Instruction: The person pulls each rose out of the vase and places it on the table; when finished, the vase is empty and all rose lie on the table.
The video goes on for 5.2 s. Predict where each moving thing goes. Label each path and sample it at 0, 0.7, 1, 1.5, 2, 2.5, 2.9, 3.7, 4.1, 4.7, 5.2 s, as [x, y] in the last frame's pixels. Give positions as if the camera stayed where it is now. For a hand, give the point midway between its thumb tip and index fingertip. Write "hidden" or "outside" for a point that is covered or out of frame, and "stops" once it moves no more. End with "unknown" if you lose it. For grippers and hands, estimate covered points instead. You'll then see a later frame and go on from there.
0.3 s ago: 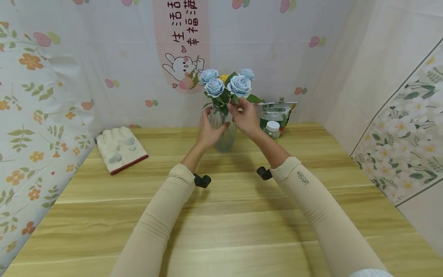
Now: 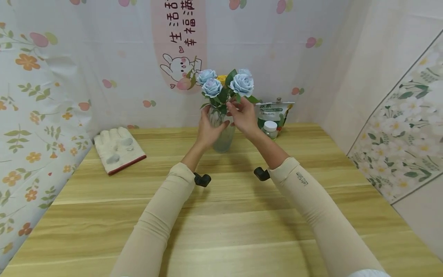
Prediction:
light blue rose: [242, 86] [249, 88] [266, 85] [309, 59] [303, 93] [299, 116] [302, 123] [292, 139] [293, 145] stops
right hand: [230, 104] [231, 100] [242, 97] [273, 99] [285, 132] [293, 151] [302, 155] [304, 165] [305, 168] [304, 170] [294, 159]

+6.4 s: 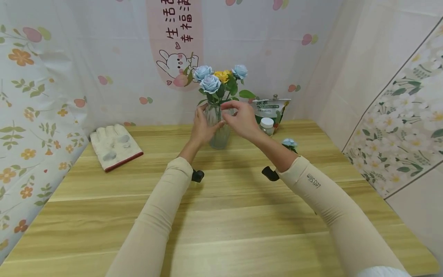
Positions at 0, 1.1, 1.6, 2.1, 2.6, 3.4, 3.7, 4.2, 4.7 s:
light blue rose: [210, 85] [213, 84] [221, 83] [229, 82] [225, 82] [230, 80] [236, 74] [247, 59] [267, 38]
right hand: [223, 110] [217, 97] [223, 96] [226, 95] [224, 99] [222, 100] [225, 95] [234, 84] [253, 95]

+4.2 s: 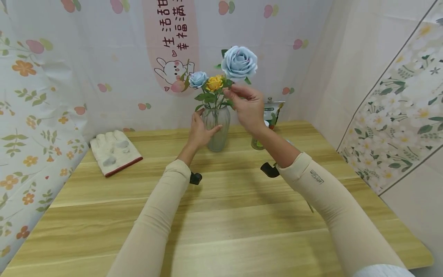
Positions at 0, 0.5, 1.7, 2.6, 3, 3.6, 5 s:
light blue rose: [239, 64] [256, 44] [270, 110] [261, 142] [262, 148] [260, 148] [250, 152]
right hand: [228, 88] [246, 98] [270, 149] [275, 173] [276, 177] [276, 176] [265, 149]

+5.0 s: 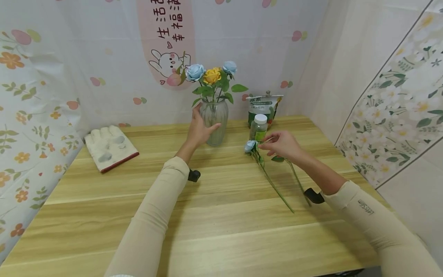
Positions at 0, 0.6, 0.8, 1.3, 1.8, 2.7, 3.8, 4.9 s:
light blue rose: [195, 73] [195, 73] [195, 73] [195, 73] [195, 73] [198, 74] [213, 77] [216, 68]
right hand: [263, 144] [241, 130] [234, 123] [214, 106] [205, 101] [208, 101] [214, 99] [219, 90]

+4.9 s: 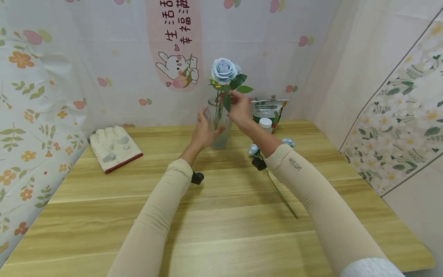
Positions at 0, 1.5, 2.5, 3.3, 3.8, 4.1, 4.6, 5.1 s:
light blue rose: [224, 72] [275, 15] [265, 78] [246, 107] [236, 134] [234, 144] [243, 148] [252, 146]
right hand: [226, 93] [248, 82] [254, 132] [253, 151] [252, 170] [252, 176] [257, 179] [264, 176]

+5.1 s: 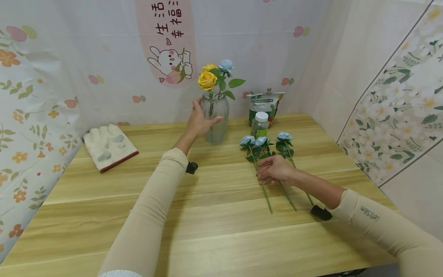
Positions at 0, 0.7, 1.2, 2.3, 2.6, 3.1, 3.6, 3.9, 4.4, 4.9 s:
right hand: [261, 171] [258, 170] [260, 169] [233, 122] [223, 106] [214, 99] stops

